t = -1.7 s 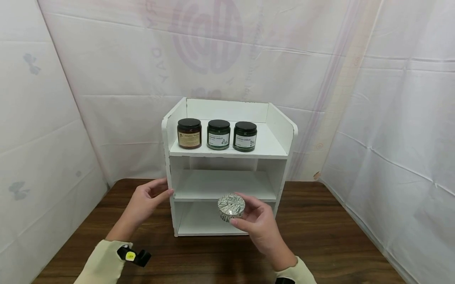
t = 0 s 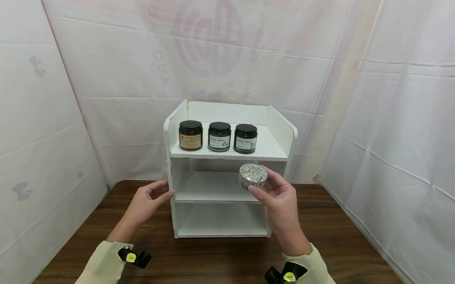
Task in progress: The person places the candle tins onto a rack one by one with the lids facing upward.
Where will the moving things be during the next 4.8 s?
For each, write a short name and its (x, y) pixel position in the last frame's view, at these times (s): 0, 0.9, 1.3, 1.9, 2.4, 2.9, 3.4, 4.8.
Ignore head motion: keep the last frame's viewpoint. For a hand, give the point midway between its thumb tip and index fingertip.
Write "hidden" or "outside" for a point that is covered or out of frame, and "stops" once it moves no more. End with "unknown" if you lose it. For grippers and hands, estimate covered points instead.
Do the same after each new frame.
small round patterned candle tin: (253, 176) (264, 160) (266, 153) (269, 149) (270, 147) (269, 147) (267, 145) (268, 143)
left hand: (167, 187) (167, 187) (167, 186) (166, 186) (166, 187) (167, 187) (166, 187) (161, 197)
right hand: (249, 178) (260, 160) (261, 153) (264, 149) (265, 149) (264, 147) (261, 145) (274, 177)

